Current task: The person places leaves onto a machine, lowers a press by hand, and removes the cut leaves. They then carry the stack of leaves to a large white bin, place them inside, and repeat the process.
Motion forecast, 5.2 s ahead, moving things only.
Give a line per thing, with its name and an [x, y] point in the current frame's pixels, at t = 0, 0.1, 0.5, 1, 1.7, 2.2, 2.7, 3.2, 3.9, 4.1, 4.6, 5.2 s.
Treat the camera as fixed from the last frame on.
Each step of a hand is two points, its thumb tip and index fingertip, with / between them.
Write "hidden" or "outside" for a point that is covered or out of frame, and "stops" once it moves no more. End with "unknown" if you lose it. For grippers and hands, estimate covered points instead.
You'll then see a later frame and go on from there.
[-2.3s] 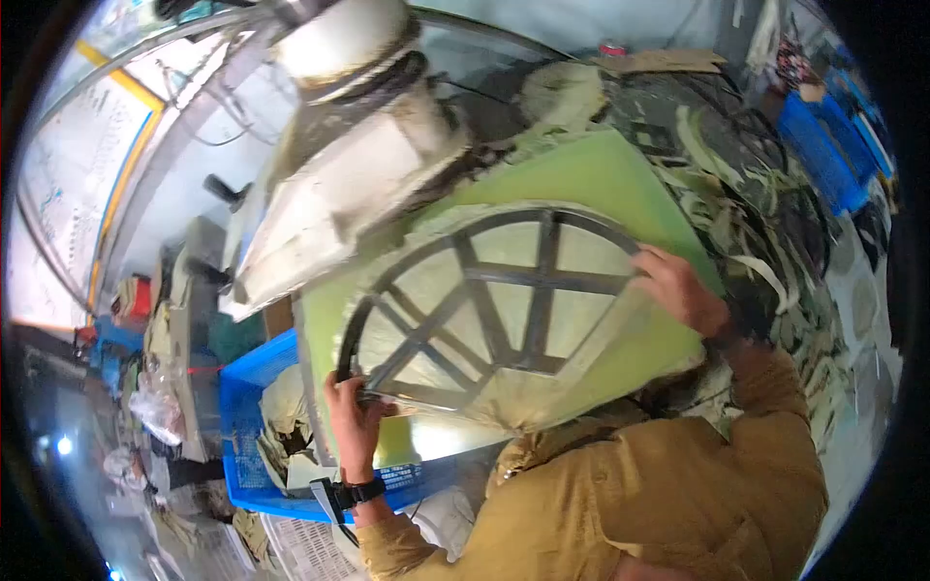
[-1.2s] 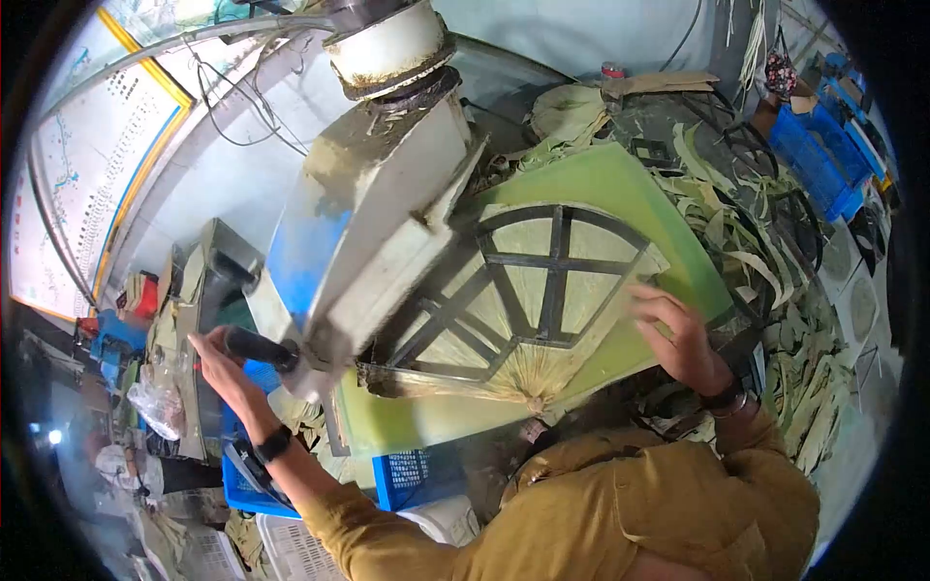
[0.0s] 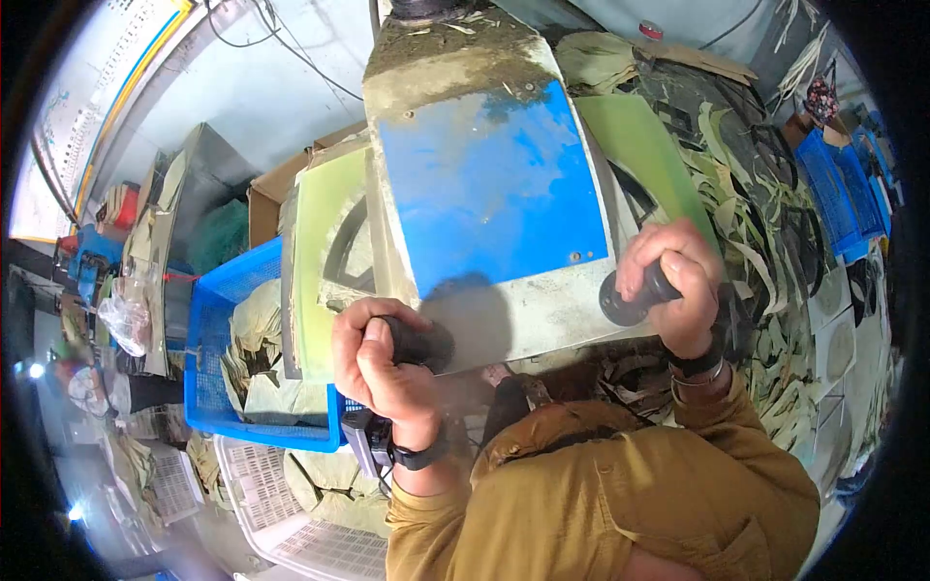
black fan-shaped cutting die: [349, 254] [349, 254] [349, 254] [349, 254] [349, 254] [349, 254] [349, 254] [498, 212] [499, 259] [490, 253] [584, 171] [609, 132]
blue and white press swing head: [487, 196] [489, 196] [468, 188] [353, 187] [354, 95] stops
stack of dried leaves: [360, 264] [360, 264] [360, 264] [360, 264] [482, 239] [426, 228] [426, 228] [455, 222] [505, 280] [498, 278] [526, 275] [503, 275]
bunch of leaf trimmings: hidden hidden hidden hidden hidden [513, 218] [783, 325] hidden hidden hidden hidden hidden
left hand: [368, 330]/[387, 308] [372, 331]/[389, 310] [303, 316]/[337, 305] [281, 375]/[279, 367] [330, 294]/[326, 290] [501, 386]/[525, 352] [652, 303]/[652, 265] [469, 338]/[459, 307] [475, 379]/[467, 366] [465, 385]/[456, 363] [510, 249]/[502, 234] [429, 363]/[444, 374]
right hand: [668, 256]/[645, 263] [663, 259]/[639, 266] [624, 289]/[601, 268] [497, 280]/[487, 228] [481, 331]/[483, 260] [496, 376]/[466, 302] [860, 386]/[862, 376] [842, 410]/[860, 396] [599, 278]/[599, 251] [594, 271]/[595, 253] [674, 200]/[691, 211] [675, 158]/[688, 167]

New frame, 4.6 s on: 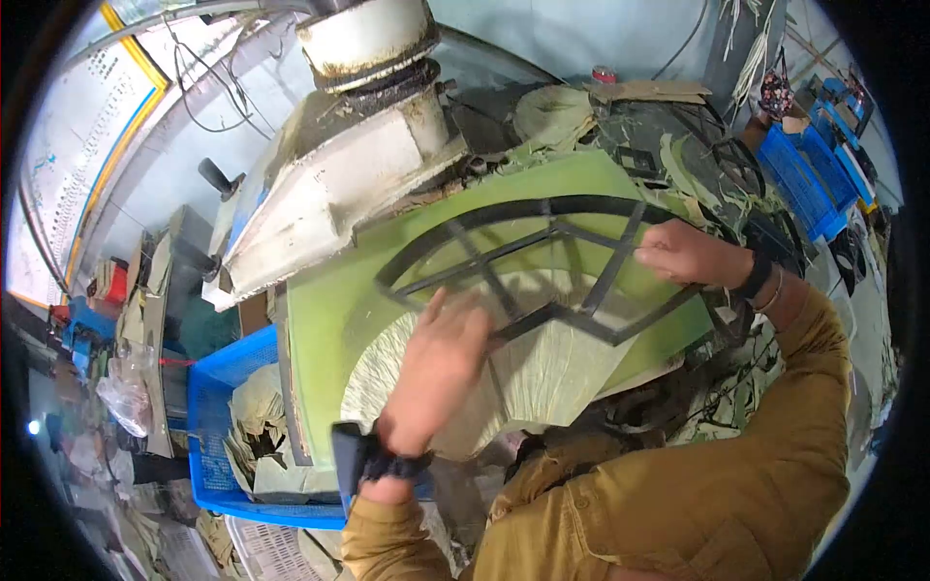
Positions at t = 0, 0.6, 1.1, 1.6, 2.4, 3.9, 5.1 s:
black fan-shaped cutting die: [552, 254] [570, 195] stops
stack of dried leaves: [509, 363] [488, 354] [518, 325] [549, 340] outside outside hidden
left hand: [492, 341]/[482, 330] [431, 444]/[446, 452] [536, 410]/[536, 397] [539, 415]/[531, 421] outside unknown
right hand: [640, 264]/[659, 269] [641, 209]/[654, 215] [617, 240]/[602, 235] [584, 307]/[566, 263] outside outside unknown

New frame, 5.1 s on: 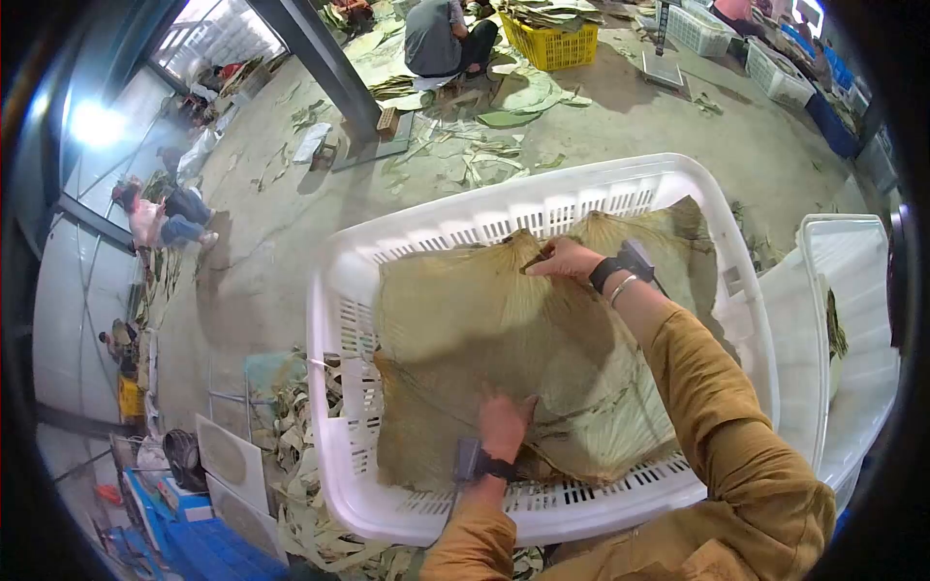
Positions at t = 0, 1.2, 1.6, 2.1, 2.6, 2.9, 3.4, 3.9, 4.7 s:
stack of dried leaves: [501, 341] [728, 397] hidden hidden hidden hidden hidden hidden hidden
left hand: [532, 398]/[495, 387] [683, 548]/[673, 505] unknown
right hand: [528, 274]/[541, 257] [723, 561]/[725, 564] unknown

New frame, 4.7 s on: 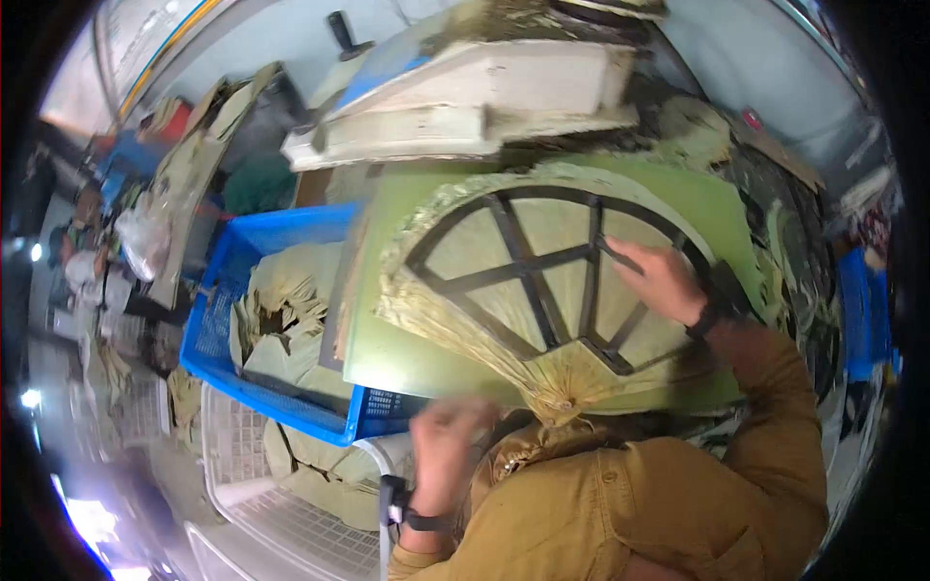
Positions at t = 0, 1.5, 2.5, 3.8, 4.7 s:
black fan-shaped cutting die: [552, 269] [578, 268] stops
blue and white press swing head: [450, 94] [464, 101] [587, 230] [513, 219] [532, 90]
left hand: [480, 410]/[482, 401] [280, 75]/[282, 71] [408, 343]/[442, 326] [246, 253]/[273, 251] [395, 276]/[390, 259]
right hand: [623, 266]/[612, 241] [712, 375]/[728, 349] [746, 396]/[723, 379] [543, 473]/[549, 387] [570, 400]/[560, 374]

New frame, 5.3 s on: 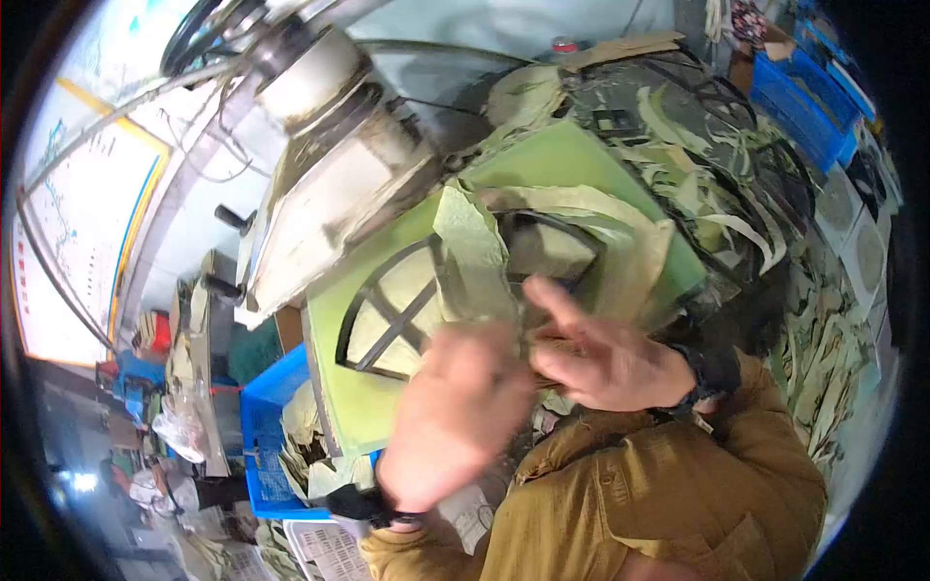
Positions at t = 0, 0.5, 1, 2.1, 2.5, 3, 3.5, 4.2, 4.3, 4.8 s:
black fan-shaped cutting die: [429, 298] [429, 298] [451, 290] [457, 311] [493, 260] [547, 171] [546, 170] [546, 170] [546, 170] hidden
stack of dried leaves: [414, 290] [414, 290] [455, 300] [472, 324] [491, 304] [493, 337] [494, 300] [521, 369] [498, 387] outside
bunch of leaf trimmings: [530, 254] [868, 248] hidden hidden hidden hidden hidden hidden hidden hidden
left hand: [516, 380]/[514, 339] [729, 358]/[753, 329] [449, 393]/[422, 371] [421, 423]/[402, 410] [451, 363]/[439, 345] [422, 429]/[448, 440] [485, 390]/[478, 375] [514, 426]/[499, 419] [497, 452]/[484, 440] outside

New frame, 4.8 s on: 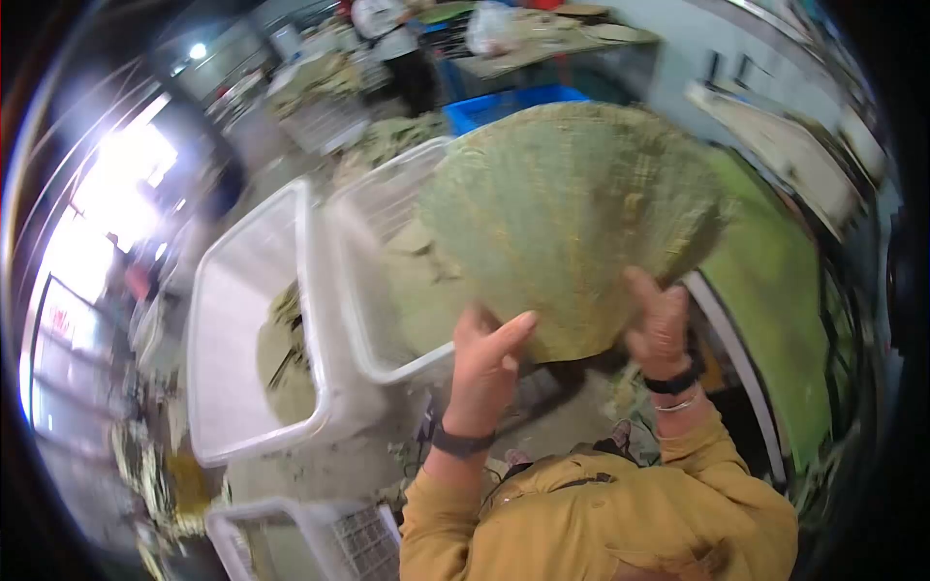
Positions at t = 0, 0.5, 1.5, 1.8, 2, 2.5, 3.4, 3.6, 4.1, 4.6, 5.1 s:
stack of dried leaves: [574, 225] [227, 253] [221, 414] [227, 425] [227, 425] [227, 425] [227, 425] [227, 425] [227, 425] hidden hidden
stack of dried leaves: hidden [307, 577] [307, 577] [307, 577] [330, 578] [332, 574] [272, 579] [321, 580] [242, 561] [228, 374] [643, 21]
left hand: [535, 312]/[520, 271] [294, 289]/[276, 277] [260, 513]/[259, 508] outside outside outside outside outside outside [275, 476]/[249, 470] [580, 166]/[502, 127]
right hand: [627, 278]/[628, 250] [359, 239]/[369, 207] [257, 381]/[261, 375] [255, 371]/[259, 368] [225, 390]/[229, 390] [227, 423]/[228, 422] [278, 569]/[280, 570] [293, 551]/[296, 552] [303, 568]/[308, 568] [278, 409]/[265, 365] [790, 197]/[775, 158]

